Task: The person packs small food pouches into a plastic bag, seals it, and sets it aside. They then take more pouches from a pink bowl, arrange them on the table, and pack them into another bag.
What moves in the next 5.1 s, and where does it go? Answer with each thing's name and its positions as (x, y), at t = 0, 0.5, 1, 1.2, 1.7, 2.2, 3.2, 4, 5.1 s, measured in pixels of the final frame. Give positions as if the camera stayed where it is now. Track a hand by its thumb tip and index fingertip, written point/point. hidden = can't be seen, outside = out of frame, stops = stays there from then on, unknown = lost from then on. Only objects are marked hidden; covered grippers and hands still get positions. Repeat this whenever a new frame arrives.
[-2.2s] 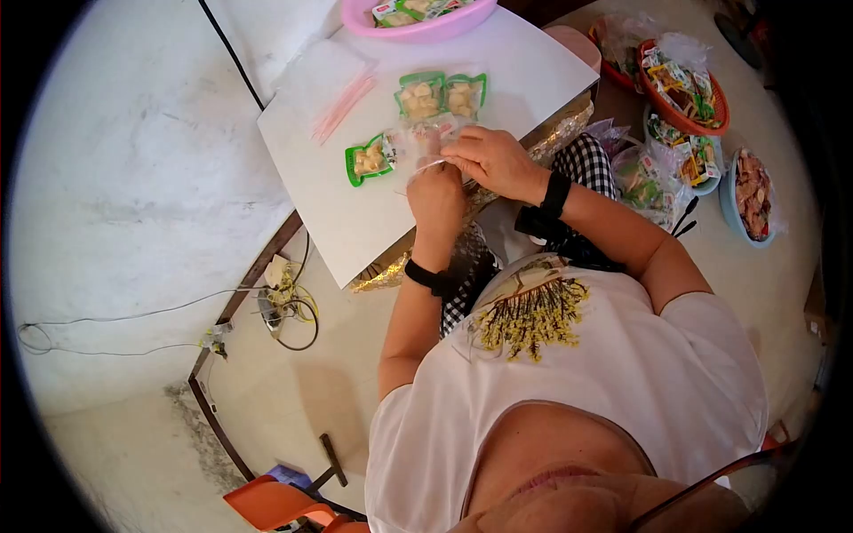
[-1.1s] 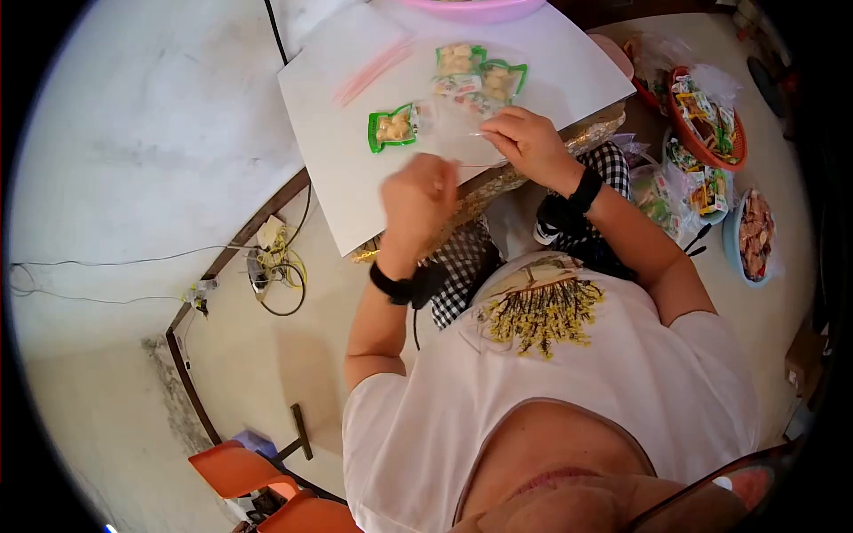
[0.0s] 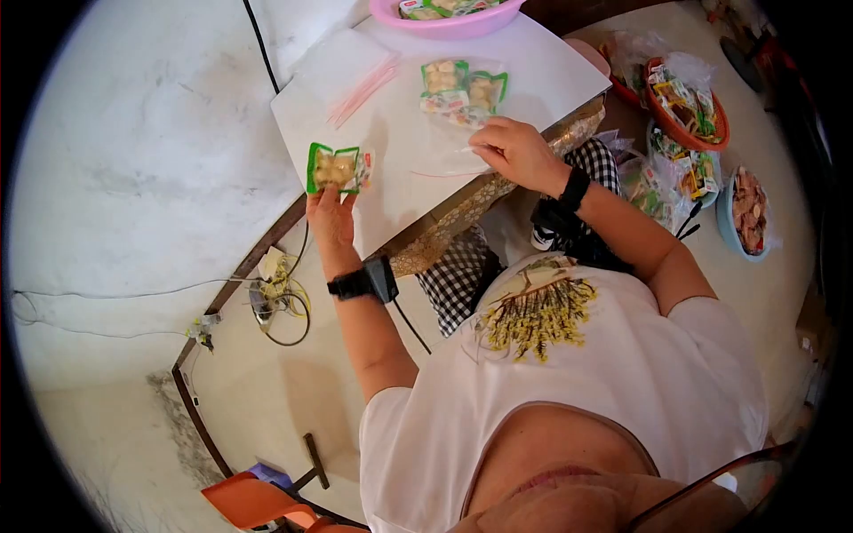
clear zip bag: (456, 117) (460, 112) (468, 101) (470, 96) (474, 90) (473, 85) (465, 117) (450, 85) (429, 113)
green food pouch with round pieces: (339, 169) (488, 271) (461, 189) (468, 153) (483, 100) (492, 76) (486, 82) hidden hidden
left hand: (333, 183)/(327, 170) (470, 270)/(478, 251) (448, 200)/(448, 179) (455, 168)/(457, 149) (463, 115)/(471, 108) (478, 93)/(476, 92) (427, 204)/(433, 192) (391, 108)/(388, 105) (341, 118)/(334, 121)
right hand: (479, 152)/(479, 148) (481, 146)/(479, 140) (485, 146)/(479, 139) (483, 144)/(475, 135) (483, 145)/(477, 136) (487, 152)/(483, 145) (507, 176)/(509, 165) (507, 64)/(513, 53) (461, 41)/(459, 30)

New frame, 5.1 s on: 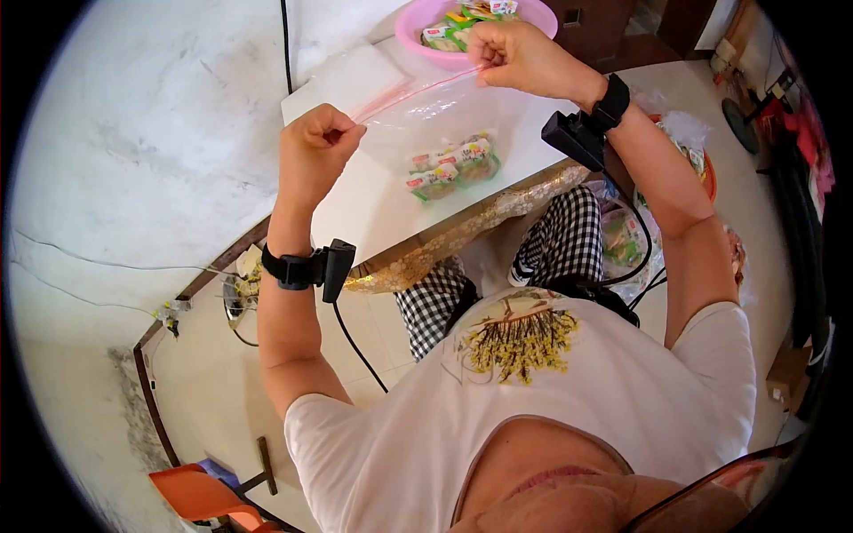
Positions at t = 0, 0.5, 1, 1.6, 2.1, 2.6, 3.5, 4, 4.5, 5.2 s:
clear zip bag: (437, 140) (442, 136) (435, 138) (451, 151) (436, 149) (422, 155) (407, 161) (474, 155) (569, 197) (607, 218)
left hand: (356, 130)/(349, 132) (358, 126)/(359, 120) (349, 114)/(345, 108) (454, 97)/(443, 90) (385, 126)/(380, 124) (345, 149)/(347, 147) (333, 121)/(334, 123) (365, 111)/(367, 111) unknown
right hand: (478, 79)/(478, 69) (487, 71)/(482, 74) (474, 70)/(466, 79) (470, 78)/(461, 85) (463, 80)/(455, 88) (463, 78)/(454, 83) (383, 113)/(391, 95) (501, 102)/(508, 93) unknown

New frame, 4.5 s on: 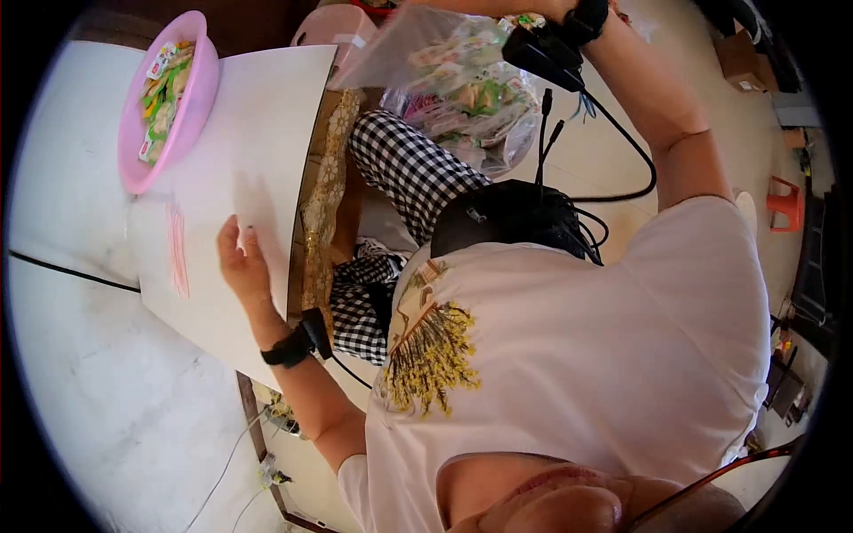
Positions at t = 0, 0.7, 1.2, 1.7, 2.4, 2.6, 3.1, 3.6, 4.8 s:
clear zip bag: (340, 162) (435, 90) (436, 90) (391, 140) hidden hidden hidden hidden hidden
green pouch with pale strips: hidden hidden hidden hidden hidden (154, 124) (139, 122) (189, 254) (203, 281)
green pouch with pale strips: hidden hidden hidden hidden hidden hidden hidden (128, 180) (146, 147)

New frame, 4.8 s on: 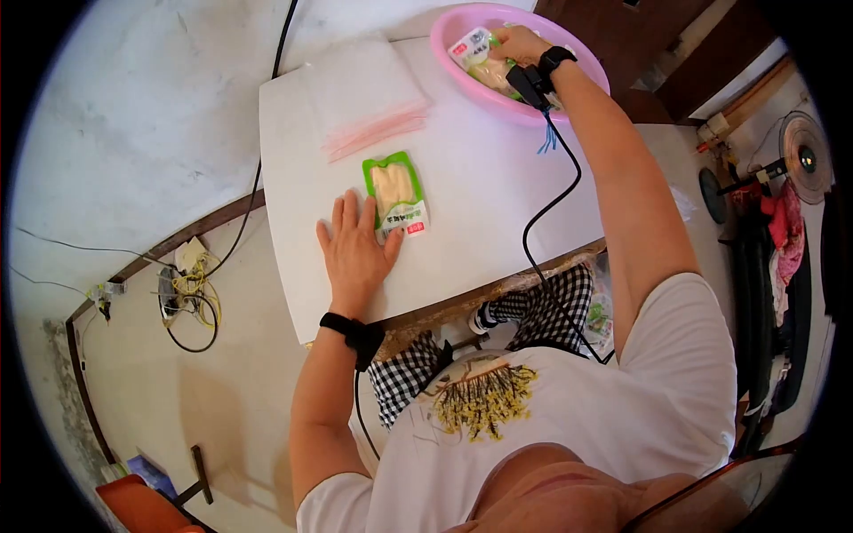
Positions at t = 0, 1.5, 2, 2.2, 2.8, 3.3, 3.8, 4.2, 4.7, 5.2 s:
green pouch with pale strips: (396, 193) (354, 196) (340, 195) stops
green pouch with pale strips: (485, 64) (401, 206) (383, 189) stops
green pouch with pale strips: hidden (560, 94) (560, 94) (547, 89) (496, 135) (453, 199) (434, 203) (420, 196) stops
green pouch with pale strips: hidden (472, 52) (472, 52) (472, 52) (472, 52) (472, 52) (472, 52) (472, 52) (469, 42) (493, 22)
left hand: (393, 231)/(367, 200) (409, 241)/(389, 203) (408, 238)/(387, 203) (406, 237)/(385, 203) (404, 237)/(383, 204) (405, 236)/(383, 204) (416, 250)/(402, 211) (411, 248)/(399, 212) stops
right hand: (489, 55)/(493, 51) (412, 208)/(396, 186) (554, 73)/(538, 65) (552, 82)/(532, 77) (487, 120)/(481, 115) (464, 198)/(447, 180) (445, 191)/(432, 169) (503, 41)/(496, 31) (470, 48)/(471, 40) (500, 3)/(496, 11)

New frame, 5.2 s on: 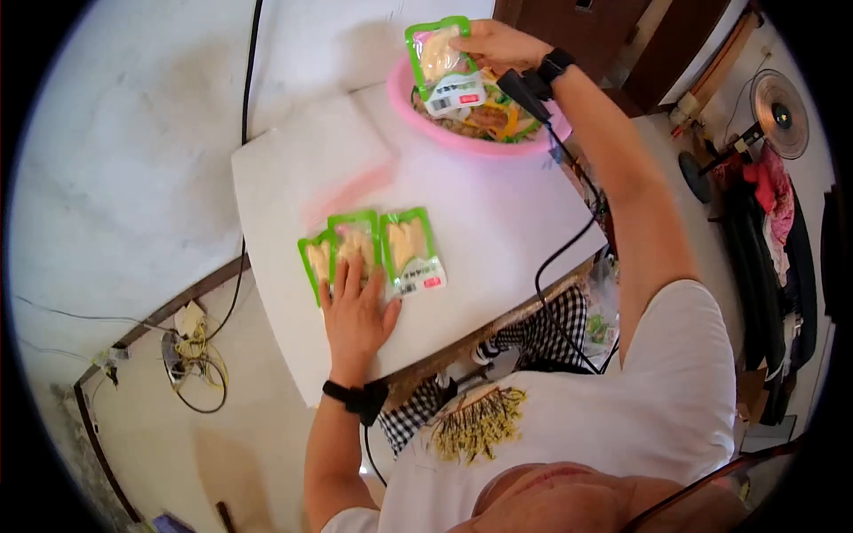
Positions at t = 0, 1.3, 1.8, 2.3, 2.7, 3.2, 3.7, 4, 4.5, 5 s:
green pouch with pale strips: (445, 65) (437, 238) stops
clear zip bag: hidden (320, 171) (324, 162) (317, 164) (449, 245) (488, 248) (501, 253) (501, 255) (501, 252) (508, 254)
left hand: (394, 300)/(377, 270) (398, 302)/(377, 270) (395, 301)/(377, 269) (395, 302)/(379, 269) (396, 303)/(378, 270) (494, 308)/(490, 305) (500, 306)/(494, 306) (497, 304)/(492, 302) (493, 301)/(488, 299) (505, 310)/(508, 305)
right hand: (449, 43)/(446, 52) (374, 197)/(362, 181) (352, 172)/(353, 170) (346, 155)/(351, 152) (497, 274)/(500, 273) (507, 302)/(513, 300) (524, 303)/(528, 297) (524, 303)/(526, 296) (524, 301)/(524, 297) (516, 293)/(519, 291)

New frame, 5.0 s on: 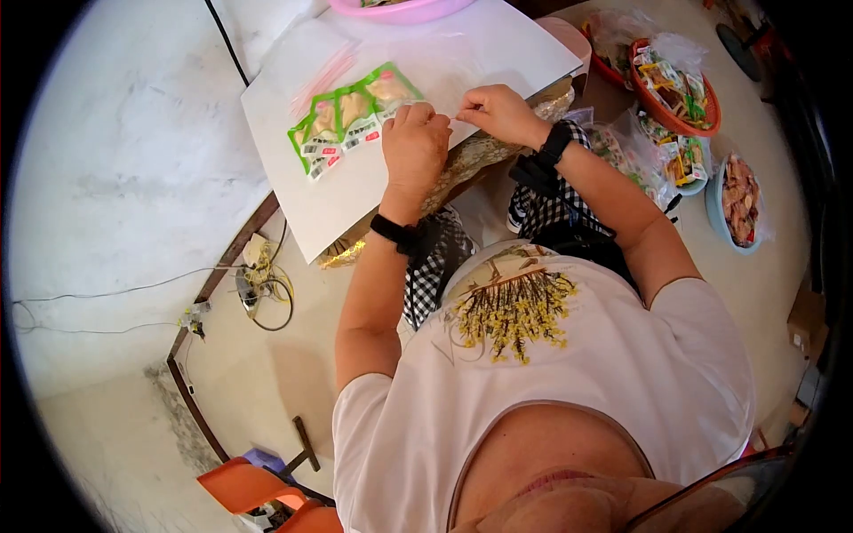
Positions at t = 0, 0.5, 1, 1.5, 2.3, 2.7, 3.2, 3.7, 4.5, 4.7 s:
green pouch with pale strips: (309, 149) (309, 149) (309, 149) (309, 149) (309, 149) (309, 149) (304, 132) (312, 143) stops
green pouch with pale strips: (324, 127) (324, 127) (324, 127) (324, 127) (324, 127) (322, 115) (339, 130) (353, 166) (435, 126) (441, 120)
clear zip bag: (433, 77) (434, 77) (433, 83) (426, 87) (411, 85) (416, 92) (420, 92) (425, 91) (444, 77) (445, 78)
left hand: (446, 130)/(443, 123) (447, 126)/(446, 128) (451, 136)/(449, 135) (457, 144)/(456, 123) (453, 145)/(454, 94) (352, 135)/(335, 123) (323, 137)/(313, 138) (327, 174)/(329, 174) (414, 136)/(419, 130) (418, 129)/(421, 123)
right hand: (461, 115)/(468, 115) (460, 112)/(470, 117) (464, 94)/(467, 97) (470, 127)/(470, 109) (468, 116)/(458, 91) (470, 113)/(465, 108) (466, 119)/(470, 114) (467, 112)/(474, 109) (481, 107)/(483, 103) (482, 107)/(482, 105)

